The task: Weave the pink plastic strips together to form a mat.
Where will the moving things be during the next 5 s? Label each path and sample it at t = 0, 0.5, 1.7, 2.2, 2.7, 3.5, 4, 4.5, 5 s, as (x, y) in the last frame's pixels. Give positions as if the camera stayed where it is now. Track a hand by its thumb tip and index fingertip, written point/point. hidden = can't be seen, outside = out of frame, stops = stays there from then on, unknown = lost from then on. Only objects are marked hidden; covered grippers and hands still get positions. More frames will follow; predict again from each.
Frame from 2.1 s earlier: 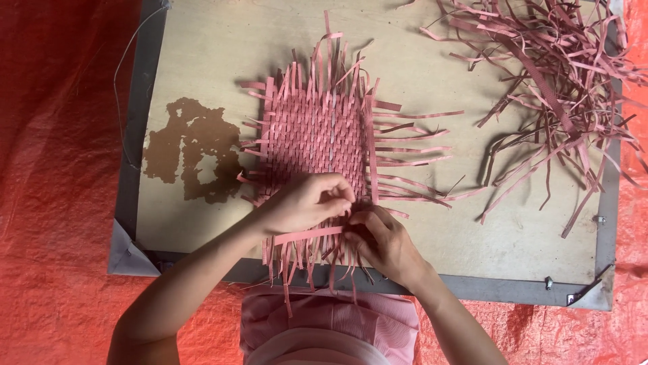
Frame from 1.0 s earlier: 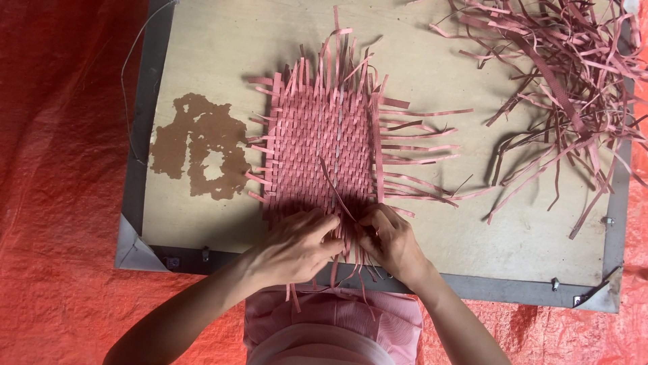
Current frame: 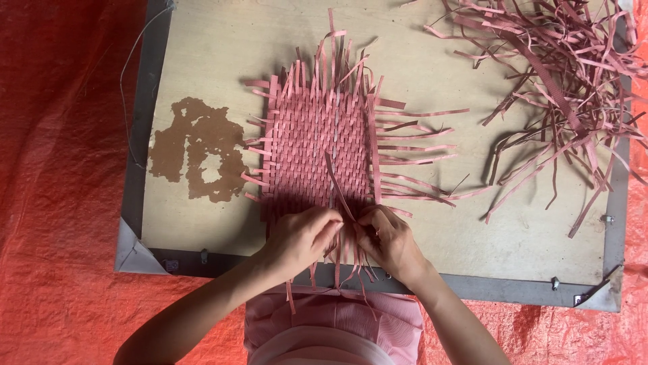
wide pink plastic strip: (339, 195) (334, 224) (328, 214) (320, 216) (316, 222) (313, 220) (329, 225) stops
left hand: (333, 225)/(338, 224) (354, 206)/(356, 207) (330, 231)/(332, 234) (339, 202)/(339, 205) (317, 232)/(323, 228) (320, 238)/(329, 238) (324, 249)/(323, 244) (320, 246)/(322, 243) (320, 223)/(324, 222)
right hand: (356, 226)/(362, 225) (352, 228)/(357, 225) (355, 229)/(348, 228) (357, 236)/(343, 221) (363, 237)/(334, 216) (356, 228)/(327, 216) (367, 237)/(333, 220) (369, 236)/(336, 221) (364, 235)/(340, 220)

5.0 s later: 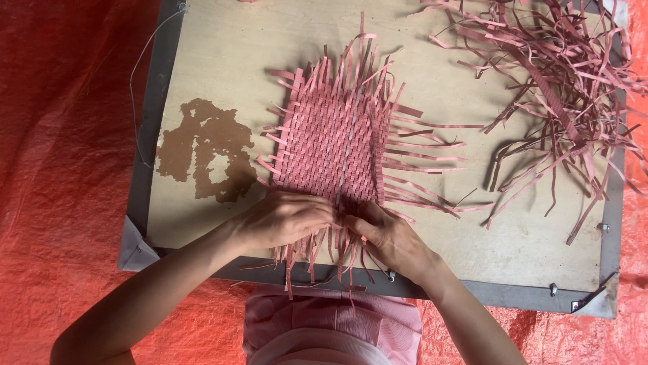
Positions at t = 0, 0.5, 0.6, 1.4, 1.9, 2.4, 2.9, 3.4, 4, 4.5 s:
wide pink plastic strip: (332, 224) (316, 218) (314, 220) (330, 222) (326, 223) (333, 221) (326, 221) (325, 202) (338, 191) (320, 209)
left hand: (323, 224)/(327, 222) (336, 217)/(339, 215) (337, 222)/(338, 216) (314, 227)/(319, 219) (311, 224)/(314, 222) (313, 234)/(320, 226) (310, 221)/(314, 217) (323, 249)/(316, 253) (323, 242)/(330, 235) (325, 201)/(327, 199)
right hand: (365, 236)/(342, 221) (353, 232)/(341, 226) (357, 229)/(346, 225) (353, 251)/(341, 226) (336, 227)/(355, 232) (365, 202)/(354, 194) (340, 218)/(329, 213) (333, 222)/(333, 213) (339, 220)/(342, 211) (332, 222)/(330, 215)

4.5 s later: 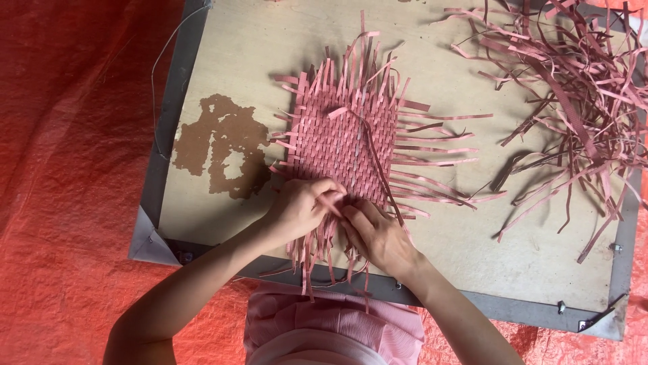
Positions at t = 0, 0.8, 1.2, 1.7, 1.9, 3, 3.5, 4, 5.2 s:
wide pink plastic strip: (332, 207) (328, 198) (328, 200) (334, 200) (324, 196) (309, 201) (307, 200) (309, 201) (303, 208)
left hand: (338, 199)/(340, 198) (312, 239)/(327, 240) (313, 252)/(322, 255) (318, 209)/(317, 205) (315, 180)/(315, 181) (313, 241)/(318, 236) (316, 243)/(322, 242) (322, 235)/(321, 235) (288, 210)/(295, 196)
right hand: (343, 221)/(341, 214) (347, 222)/(343, 216) (349, 224)/(344, 217) (352, 222)/(351, 217) (350, 223)/(350, 219) (349, 224)/(333, 216) (350, 226)/(334, 216) (344, 222)/(331, 208) (330, 221)/(330, 224)

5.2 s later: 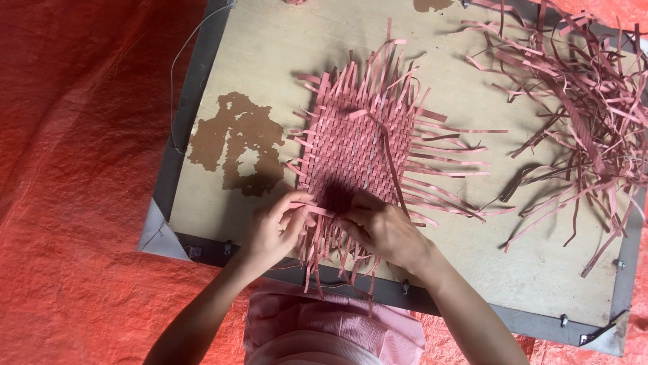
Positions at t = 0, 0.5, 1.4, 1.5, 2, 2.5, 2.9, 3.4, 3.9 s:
wide pink plastic strip: (317, 210) (315, 213) (330, 227) (330, 227) (331, 209) (323, 201) stops
left hand: (303, 211)/(309, 197) (311, 216)/(311, 198) (319, 238)/(326, 238) (322, 238)/(327, 237) (330, 202)/(334, 197) (320, 223)/(320, 223) (324, 240)/(325, 228) (303, 247)/(313, 240) (305, 210)/(307, 200)
right hand: (344, 225)/(343, 227) (338, 222)/(334, 216) (343, 220)/(340, 217) (343, 221)/(340, 215) (341, 220)/(339, 210) (340, 218)/(335, 213) (340, 218)/(333, 210) stops

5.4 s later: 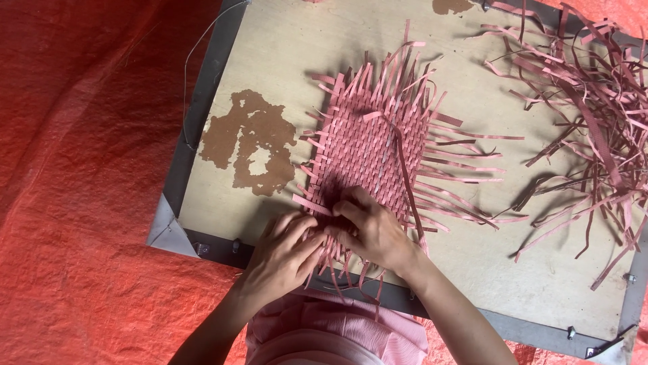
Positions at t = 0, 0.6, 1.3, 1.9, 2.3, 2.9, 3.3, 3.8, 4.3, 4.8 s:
left hand: (319, 246)/(324, 236) (320, 246)/(329, 243) (332, 250)/(337, 248) (313, 198)/(315, 201) (315, 185)/(325, 182) (322, 244)/(328, 237) (324, 272)/(312, 240) (298, 218)/(302, 216) (315, 189)/(320, 188) (315, 234)/(318, 232)
right hand: (333, 229)/(332, 214) (344, 229)/(336, 211) (346, 231)/(339, 207) (346, 228)/(347, 215) (342, 223)/(339, 211) (339, 222)/(327, 205) (342, 218)/(336, 204) (347, 224)/(337, 208) (348, 223)/(333, 208) (342, 221)/(322, 205)

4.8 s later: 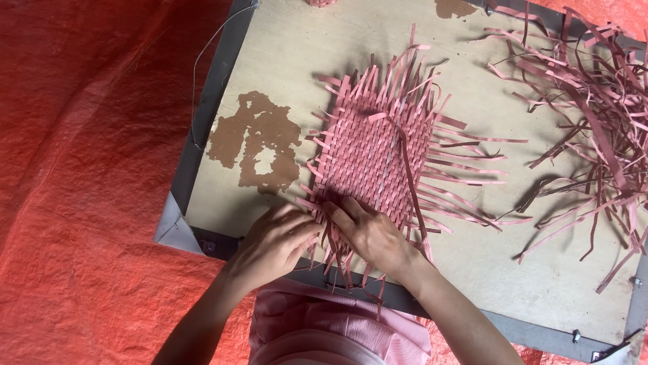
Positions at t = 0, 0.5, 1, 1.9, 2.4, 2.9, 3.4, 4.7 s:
wide pink plastic strip: (312, 206) (312, 205) (314, 204) (316, 203) (313, 206) (322, 206) (365, 214) (363, 209)
left hand: (316, 235)/(319, 233) (309, 253)/(312, 234) (298, 239)/(308, 236) (300, 217)/(311, 214) (292, 180)/(298, 185) (305, 205)/(310, 200) (319, 213)/(318, 201) (318, 218)/(320, 200)
right hand: (342, 222)/(323, 206) (346, 223)/(324, 204) (347, 227)/(327, 209) (347, 223)/(332, 204) (347, 224)/(328, 211) (341, 217)/(330, 201) (420, 224)/(418, 218) (416, 223)/(414, 217)

